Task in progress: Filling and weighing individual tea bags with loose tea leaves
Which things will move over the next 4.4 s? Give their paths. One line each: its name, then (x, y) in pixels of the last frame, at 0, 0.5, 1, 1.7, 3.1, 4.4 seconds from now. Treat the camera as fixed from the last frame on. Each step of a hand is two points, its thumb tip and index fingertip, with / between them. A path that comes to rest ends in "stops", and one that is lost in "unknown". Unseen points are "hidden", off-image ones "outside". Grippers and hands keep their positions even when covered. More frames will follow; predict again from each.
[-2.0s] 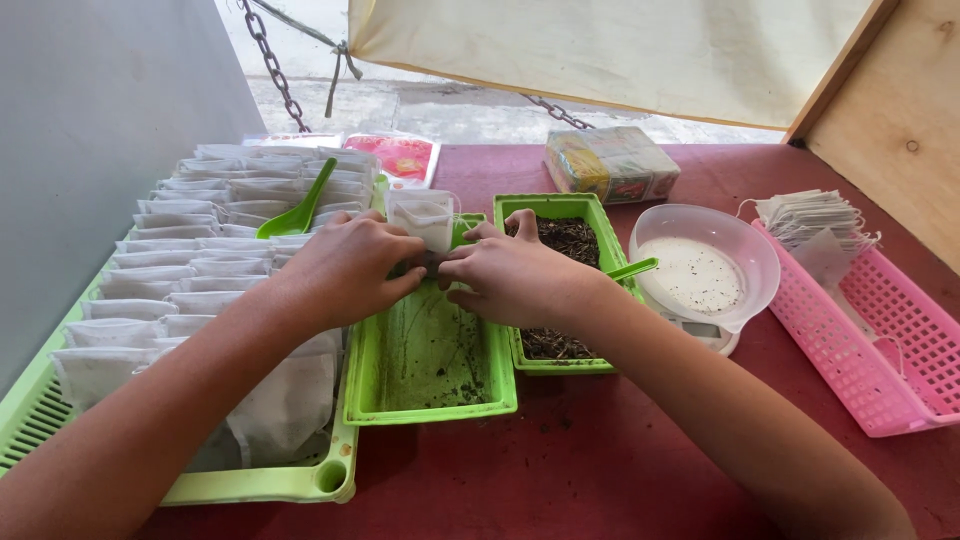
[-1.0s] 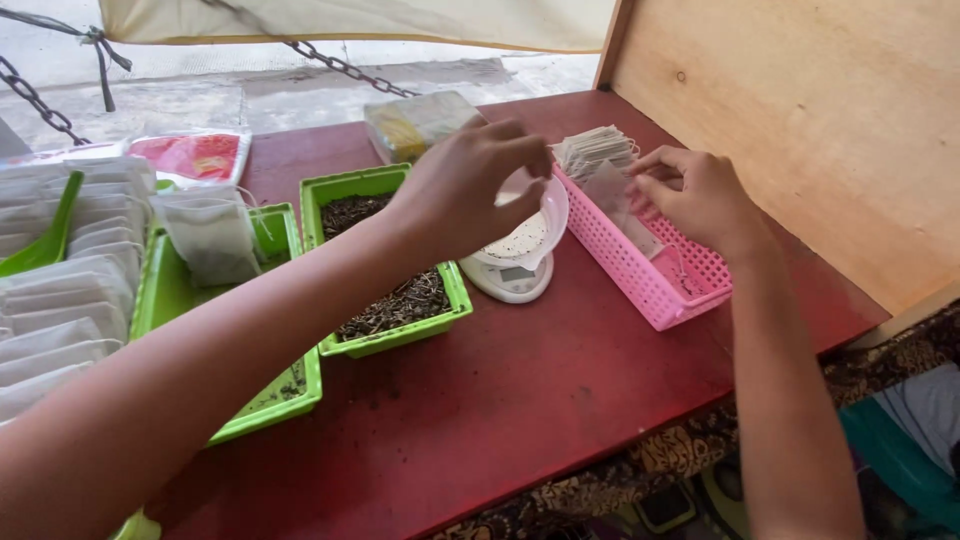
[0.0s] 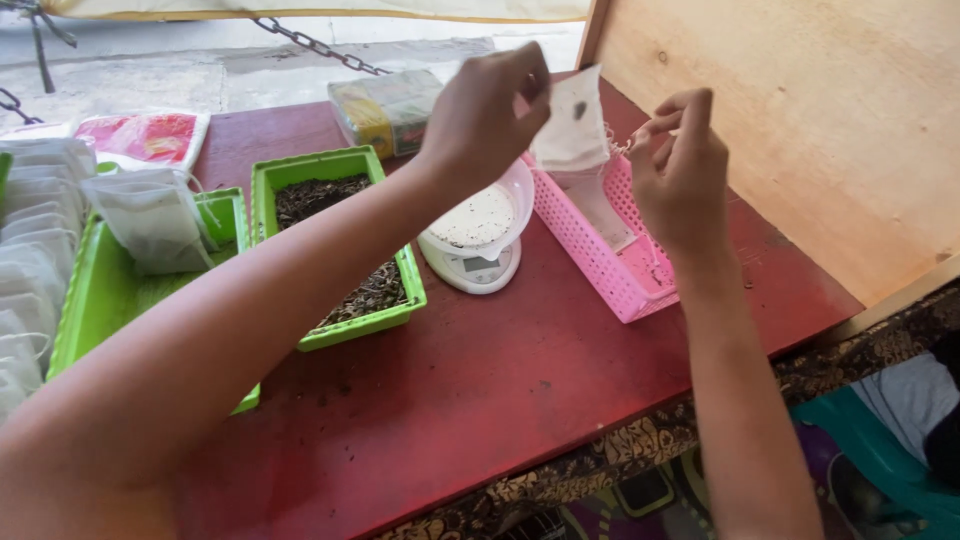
white drawstring tea bag: (570, 123) (330, 141) (294, 205) (316, 257) (286, 267) (295, 269)
left hand: (542, 100)/(548, 98) (284, 153)/(263, 147) (267, 239)/(228, 180) (320, 280)/(295, 277) (269, 251)/(268, 266) (312, 303)/(304, 239)
right hand: (647, 130)/(658, 120) (381, 177)/(394, 108) (346, 222)/(350, 152) (321, 267)/(320, 210) (312, 256)/(304, 251) (321, 261)/(304, 242)

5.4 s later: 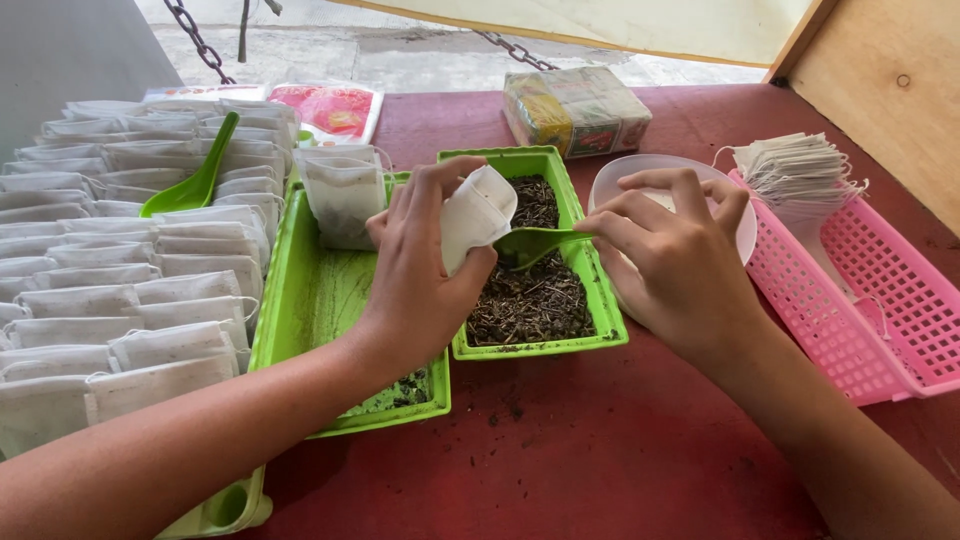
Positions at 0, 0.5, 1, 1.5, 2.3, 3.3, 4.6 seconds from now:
green plastic spoon: (543, 241) (542, 214) (540, 203) (533, 246) (539, 248) (551, 274) (602, 263)
left hand: (480, 253)/(481, 174) (504, 257)/(483, 200) (505, 243)/(489, 201) (505, 246)/(490, 202) (499, 243)/(494, 208) (498, 248)/(495, 207) (497, 249)/(501, 204)
right hand: (596, 239)/(575, 235) (589, 247)/(583, 226) (591, 253)/(572, 236) (588, 250)/(559, 240) (572, 255)/(566, 240) (582, 246)/(561, 233) (638, 192)/(630, 204)

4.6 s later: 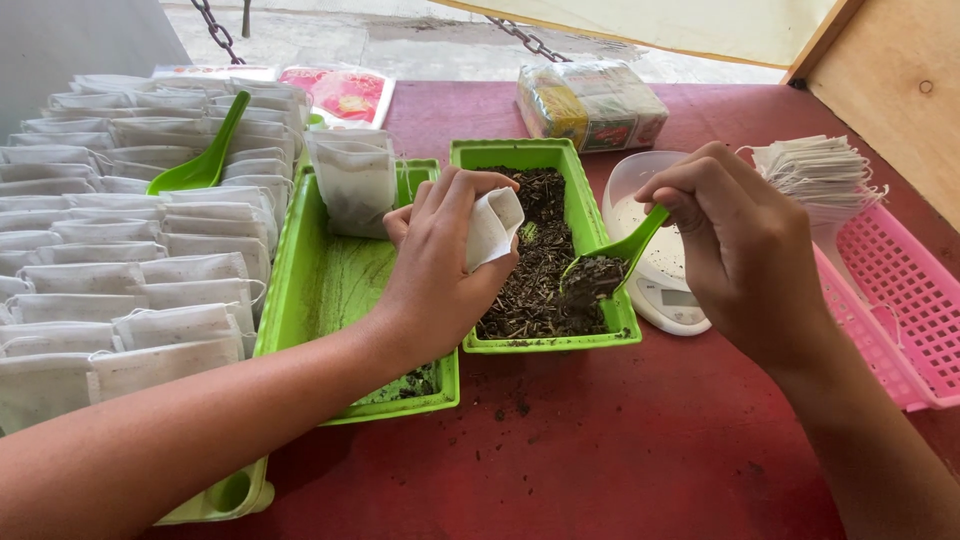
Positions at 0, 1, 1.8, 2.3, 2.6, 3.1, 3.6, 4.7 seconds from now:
green plastic spoon: (618, 258) (536, 298) (598, 271) (603, 290) (581, 285) (595, 283) (590, 279) (553, 242)
right hand: (659, 187)/(649, 199) (557, 324)/(550, 297) (652, 205)/(625, 210) (627, 219)/(602, 228) (600, 241)/(579, 231) (643, 203)/(614, 205) (612, 242)/(582, 222) (582, 264)/(572, 250)

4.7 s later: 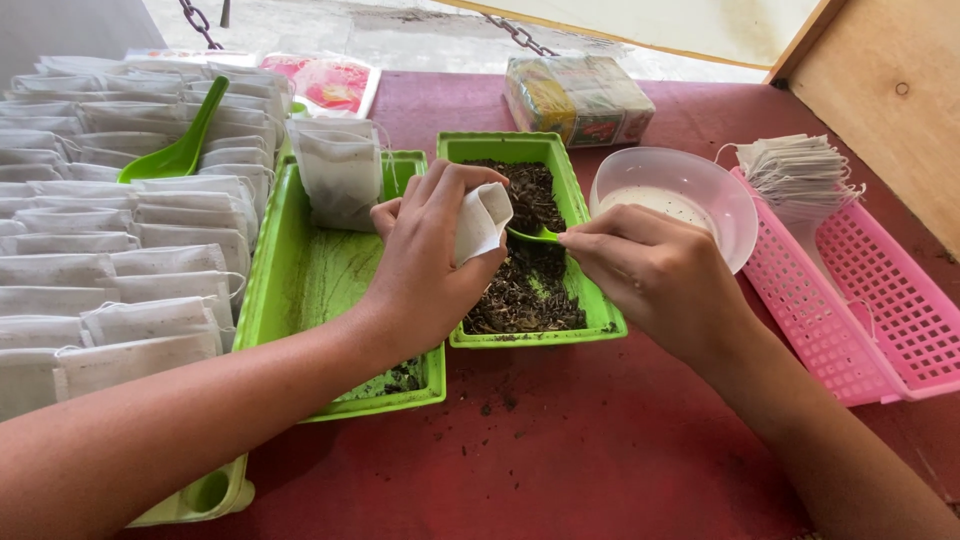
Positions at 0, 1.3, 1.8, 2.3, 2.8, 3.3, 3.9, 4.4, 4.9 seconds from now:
white drawstring tea bag: (480, 222) (466, 217) (477, 239) (482, 242) (489, 243) (459, 209) (464, 245) (515, 288) (577, 185)
green plastic spoon: (540, 235) (569, 205) (560, 228) (528, 240) (544, 244) (582, 161) (584, 275) stops
left hand: (495, 243)/(505, 191) (483, 236)/(484, 197) (499, 263)/(503, 215) (509, 260)/(514, 221) (517, 267)/(533, 222) (498, 196)/(507, 194) (465, 223)/(551, 197) (522, 270)/(618, 208) (534, 241)/(532, 253)
right hand: (569, 257)/(559, 243) (638, 206)/(650, 188) (611, 220)/(619, 202) (569, 259)/(577, 264) (577, 255)/(626, 293) (609, 212)/(673, 251) (555, 260)/(577, 229) (521, 303)/(518, 263) (584, 230)/(587, 197)

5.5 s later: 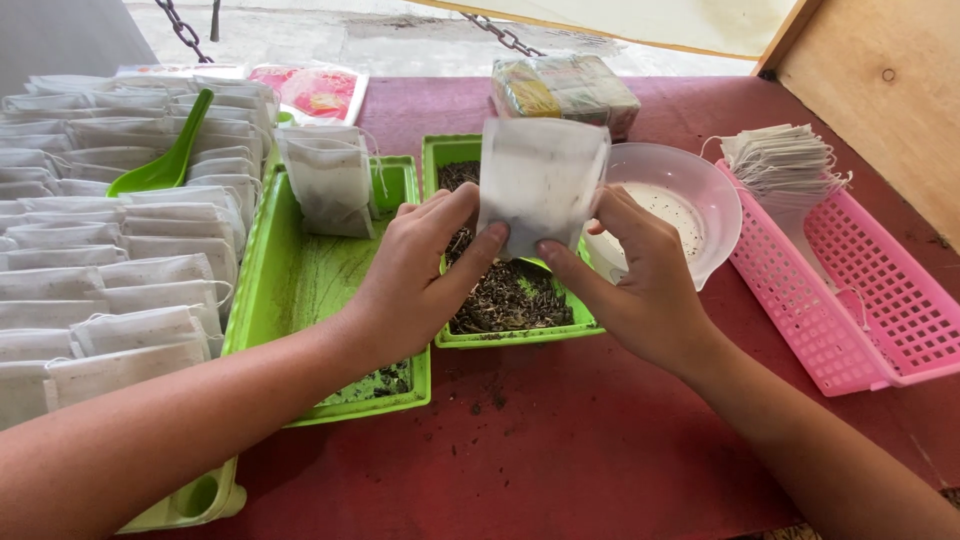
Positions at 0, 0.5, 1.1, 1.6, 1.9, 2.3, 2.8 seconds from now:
white drawstring tea bag: (542, 186) (545, 199) (552, 202) (548, 193) (552, 202) (546, 214) (551, 221)
left hand: (504, 230)/(470, 246) (524, 254)/(489, 253) (514, 247)/(491, 235) (511, 243)/(491, 237) (515, 249)/(500, 240) (523, 255)/(497, 250) (532, 271)/(496, 263)
right hand: (545, 244)/(557, 233) (567, 232)/(552, 218) (584, 217)/(570, 180) (576, 217)/(572, 179) (567, 228)/(572, 209) (564, 228)/(588, 230) (577, 232)/(609, 238)

